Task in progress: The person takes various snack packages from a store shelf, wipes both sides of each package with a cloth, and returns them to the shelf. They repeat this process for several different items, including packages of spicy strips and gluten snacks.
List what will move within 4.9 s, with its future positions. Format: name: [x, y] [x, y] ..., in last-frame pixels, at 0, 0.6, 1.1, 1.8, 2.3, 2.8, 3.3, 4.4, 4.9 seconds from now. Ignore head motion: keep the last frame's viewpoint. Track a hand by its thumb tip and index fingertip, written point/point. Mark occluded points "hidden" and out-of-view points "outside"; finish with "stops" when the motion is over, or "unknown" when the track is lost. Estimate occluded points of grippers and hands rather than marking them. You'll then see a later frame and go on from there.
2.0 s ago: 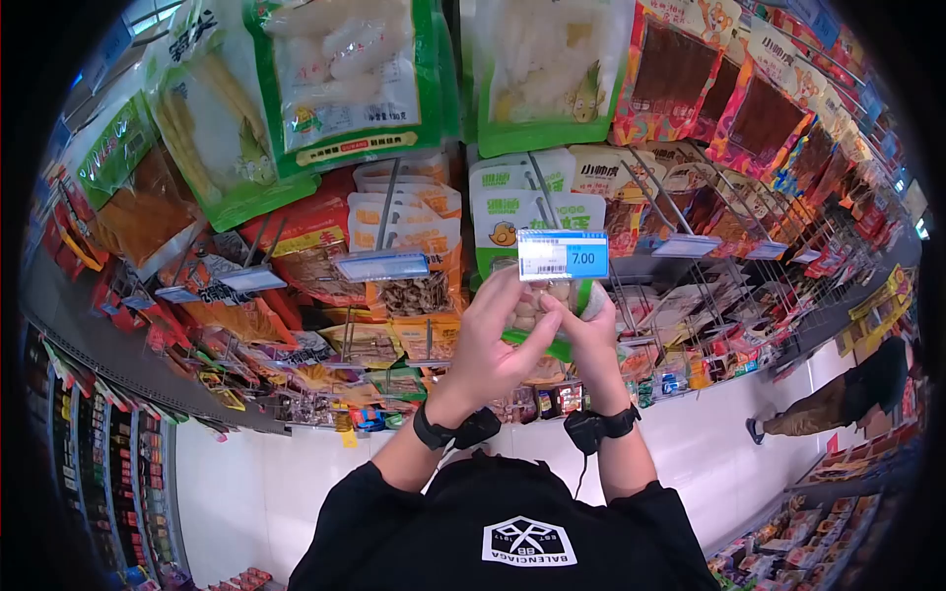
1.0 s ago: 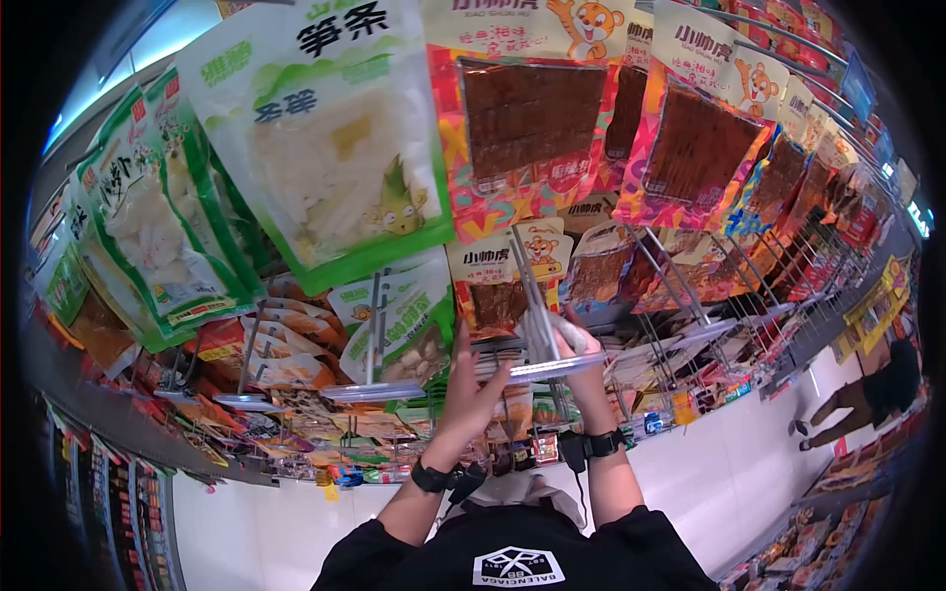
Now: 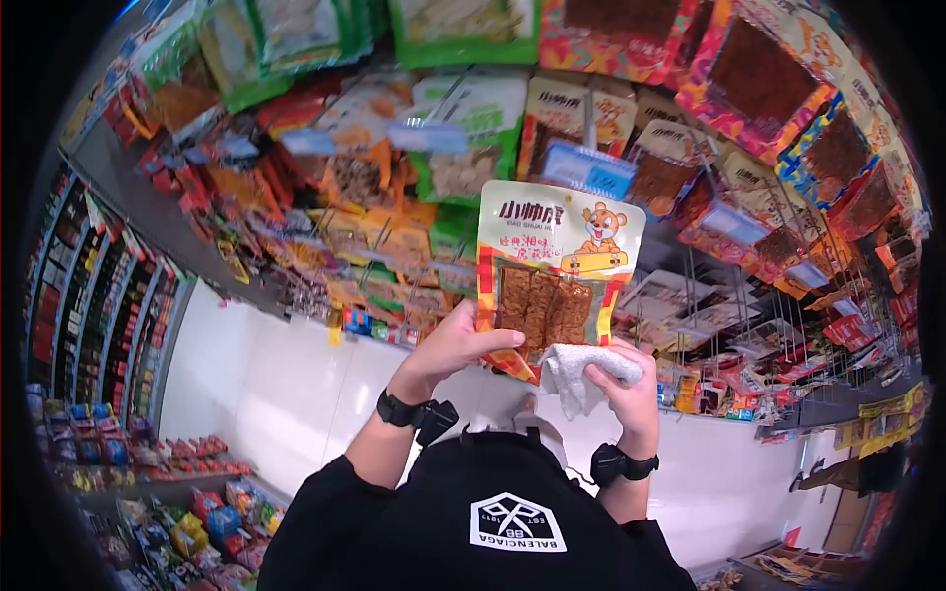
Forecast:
white cloth: [582, 372] [492, 454] [454, 482] outside outside [614, 578] [590, 583] outside outside
red-and-yellow tiger snack package: [553, 281] [455, 464] [433, 504] outside outside outside [550, 590] outside [493, 581]
left hand: [521, 333]/[525, 302] [451, 462]/[464, 464] [429, 497]/[448, 490] [458, 587]/[465, 569] outside/[514, 574] [580, 586]/[613, 581] outside/[567, 562] outside [497, 587]/[508, 568]
right hand: [582, 373]/[586, 360] [492, 468]/[500, 445] [458, 502]/[448, 476] outside/[569, 580] outside outside/[608, 573] outside/[593, 583] outside outside

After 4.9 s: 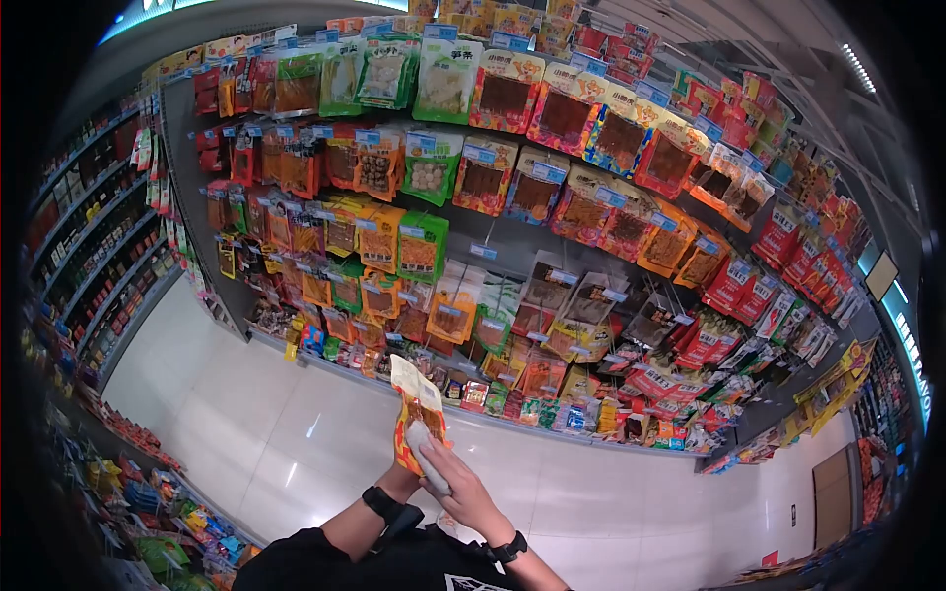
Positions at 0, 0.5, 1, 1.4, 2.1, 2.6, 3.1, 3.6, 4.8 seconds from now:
white cloth: [426, 455] [538, 486] [560, 485] [539, 484] [473, 452] [483, 477] [560, 413] [479, 281] [516, 217]
red-and-yellow tiger snack package: [418, 415] [535, 408] [551, 411] [530, 409] [442, 421] [419, 389] [417, 296] [437, 255] [478, 187]
left hand: [422, 438]/[432, 426] [508, 422]/[492, 400] [547, 475]/[552, 442] [525, 465]/[532, 436] [453, 485]/[459, 451] [430, 445]/[430, 418] [410, 343]/[416, 327] [419, 292]/[433, 282] [462, 180]/[458, 173]
right hand: [427, 484]/[422, 447] [567, 460]/[571, 444] [588, 455]/[590, 445] [558, 460]/[568, 449] [468, 481]/[475, 448] [486, 488]/[487, 472] [563, 418]/[569, 409] [467, 275]/[473, 271] [494, 216]/[498, 212]

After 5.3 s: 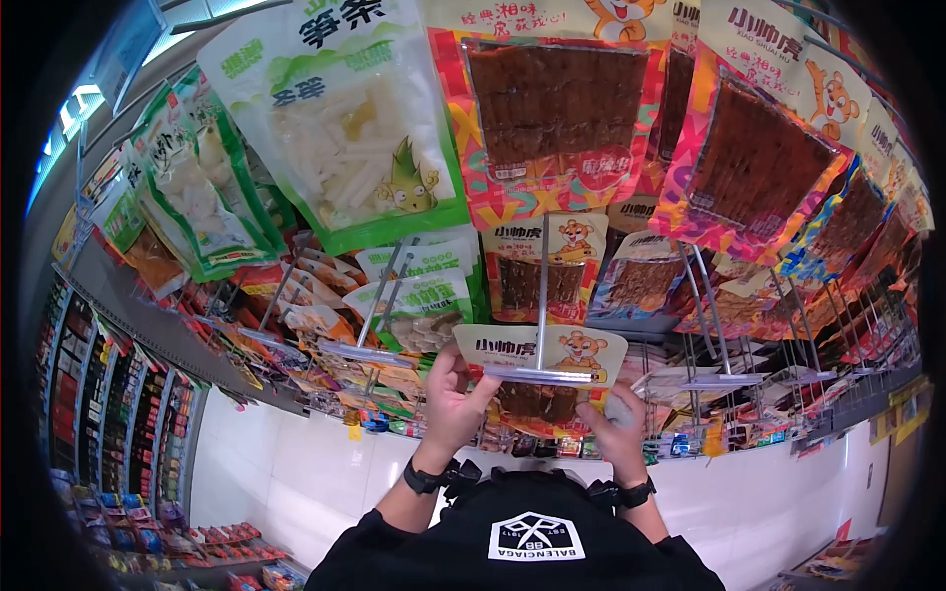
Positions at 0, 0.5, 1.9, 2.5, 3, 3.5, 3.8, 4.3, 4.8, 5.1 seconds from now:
white cloth: [618, 409] [613, 353] [665, 440] [669, 439] [669, 445] [672, 455] [673, 459] [667, 457] [690, 477] [675, 526]
red-and-yellow tiger snack package: [541, 381] [547, 316] [544, 300] stops
blue-and-purple tiger snack package: [641, 281] [641, 281] [641, 281] [641, 281] [645, 281] [648, 274] [654, 286] [656, 309] [671, 417] [638, 493]
left hand: [499, 372]/[482, 342] [491, 378]/[471, 337] [630, 361]/[624, 314] [627, 323]/[596, 275] [633, 311]/[591, 275] [632, 305]/[592, 274] [635, 331]/[607, 304] [640, 344]/[636, 341] [622, 438]/[619, 431] [578, 513]/[578, 506]
right hand: [577, 408]/[587, 385] [581, 345]/[595, 326] [666, 440]/[675, 433] [670, 439]/[676, 432] [668, 444]/[673, 435] [674, 454]/[681, 444] [673, 458]/[679, 447] [667, 458]/[674, 447] [689, 467]/[694, 452] [663, 518]/[667, 490]

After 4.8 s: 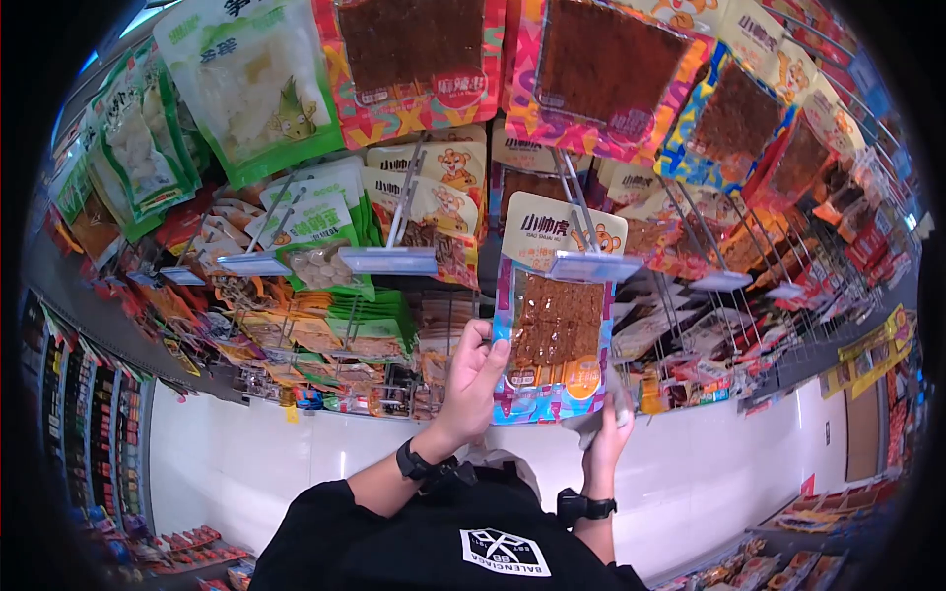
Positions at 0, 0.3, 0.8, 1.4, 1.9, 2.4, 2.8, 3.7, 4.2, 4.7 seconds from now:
white cloth: [609, 409] [593, 455] [574, 515] [541, 560] [605, 578] [627, 581] [646, 547] [635, 579] [684, 568] [608, 589]
blue-and-purple tiger snack package: [554, 318] [537, 415] [492, 501] [533, 502] [611, 537] [635, 576] [612, 582] [599, 575] [594, 571] [590, 562]
left hand: [505, 344]/[503, 339] [473, 435]/[474, 428] [471, 514]/[485, 501] [494, 518]/[511, 497] [571, 553]/[580, 537] [603, 583]/[610, 569] [579, 588]/[585, 568] outside/[603, 555] [570, 574]/[573, 549] [570, 575]/[573, 547]
right hand: [605, 397]/[610, 384] [576, 444]/[579, 416] [564, 518]/[572, 497] [551, 577]/[529, 566] [609, 584]/[608, 574] [629, 587]/[628, 580] [643, 562]/[645, 546] [629, 583]/[638, 574] [667, 576]/[682, 568] outside/[601, 590]

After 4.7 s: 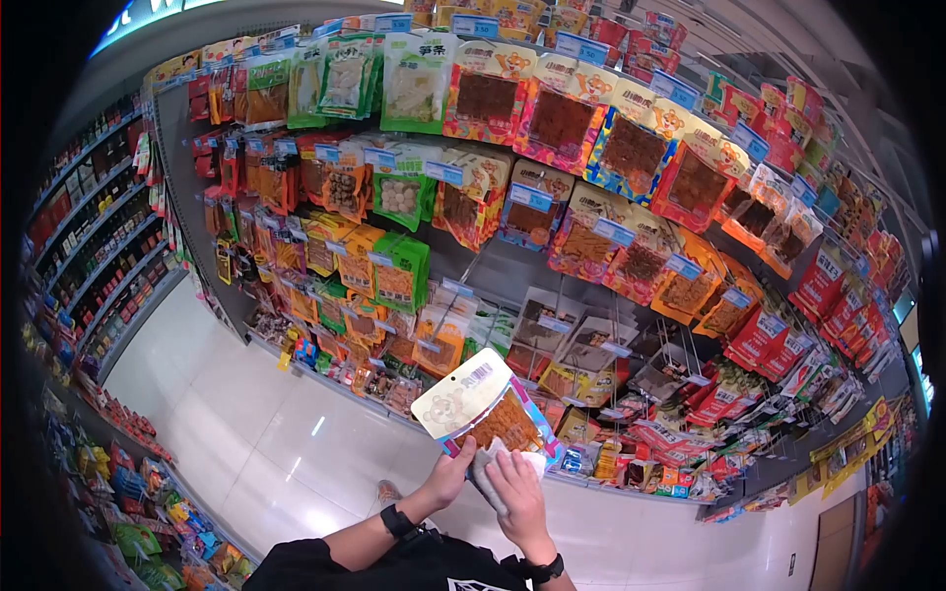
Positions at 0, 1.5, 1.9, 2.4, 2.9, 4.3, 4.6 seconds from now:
white cloth: [500, 476] [476, 458] [476, 458] [533, 452] [500, 393] [519, 302] [545, 269]
blue-and-purple tiger snack package: [489, 418] [486, 424] [473, 413] [479, 419] [432, 392] [489, 278] [515, 241]
left hand: [469, 438]/[480, 428] [445, 429]/[472, 436] [461, 446]/[476, 439] [447, 426]/[429, 396] [418, 397]/[424, 392] [469, 287]/[471, 285] [496, 242]/[486, 216]
right hand: [504, 493]/[492, 463] [476, 474]/[465, 440] [471, 480]/[469, 448] [511, 445]/[522, 424] [490, 401]/[499, 384] [528, 287]/[523, 295] [548, 257]/[547, 265]

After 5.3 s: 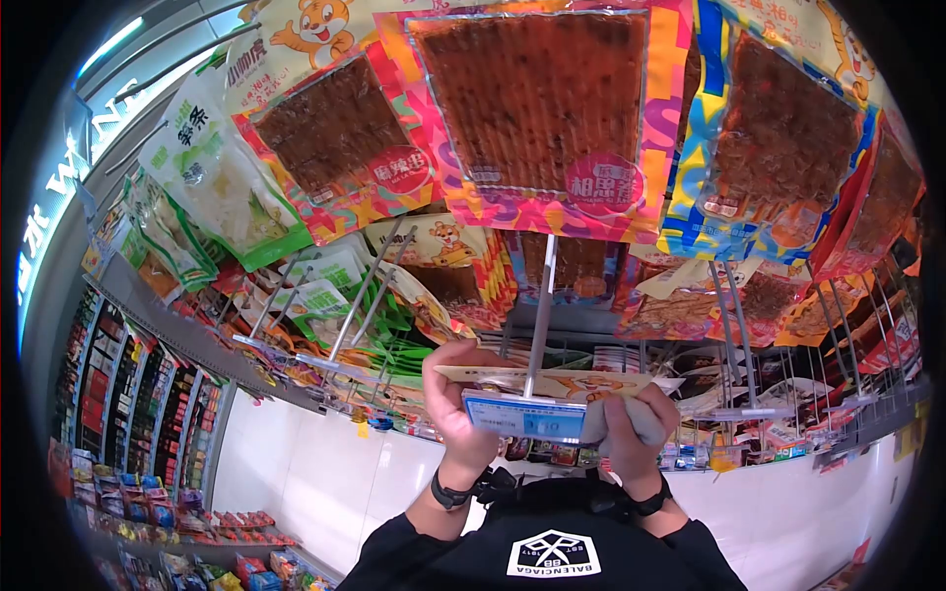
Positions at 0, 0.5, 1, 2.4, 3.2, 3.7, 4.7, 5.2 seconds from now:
white cloth: [627, 421] [629, 413] [617, 422] [609, 325] [606, 391] [564, 477] [533, 550] outside
blue-and-purple tiger snack package: [550, 387] [538, 381] [540, 389] [556, 302] stops
left hand: [501, 382]/[460, 341] [496, 382]/[463, 323] [513, 362]/[465, 343] [531, 302]/[465, 270] [589, 405]/[581, 345] [551, 475]/[564, 442] [525, 545]/[540, 535] outside/[611, 582]
right hand: [602, 399]/[614, 398] [595, 390]/[604, 390] [603, 399]/[607, 398] [609, 301]/[612, 321] [613, 375]/[625, 349] [548, 485]/[575, 453] [548, 562]/[573, 545] outside

